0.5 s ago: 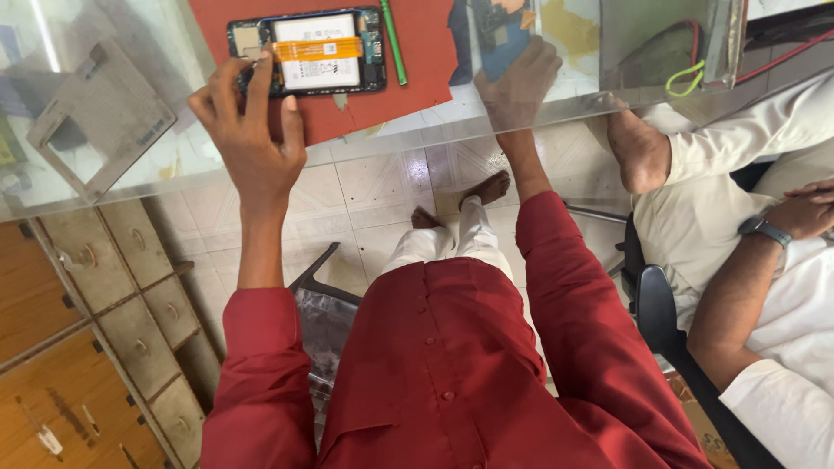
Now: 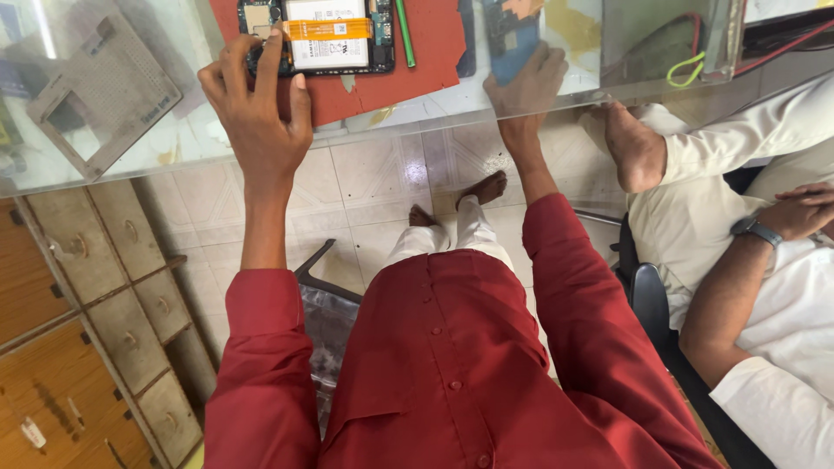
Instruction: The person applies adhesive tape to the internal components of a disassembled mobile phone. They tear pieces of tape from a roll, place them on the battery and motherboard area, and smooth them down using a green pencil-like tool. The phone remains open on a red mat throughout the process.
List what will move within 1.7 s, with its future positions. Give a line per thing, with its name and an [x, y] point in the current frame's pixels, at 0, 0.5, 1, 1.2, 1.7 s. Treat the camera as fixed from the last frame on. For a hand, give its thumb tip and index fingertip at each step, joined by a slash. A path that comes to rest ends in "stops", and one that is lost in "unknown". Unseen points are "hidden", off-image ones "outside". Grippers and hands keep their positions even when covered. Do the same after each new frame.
blue phone back cover: [513, 35] [543, 140] [609, 201] [632, 123] outside
left hand: [296, 83]/[281, 36] [309, 75]/[286, 30] [336, 70]/[304, 26] [351, 73]/[317, 29] [360, 82]/[322, 34]
right hand: [483, 55]/[538, 18] [526, 189]/[582, 142] [582, 261]/[654, 220] [595, 196]/[671, 158] [552, 62]/outside

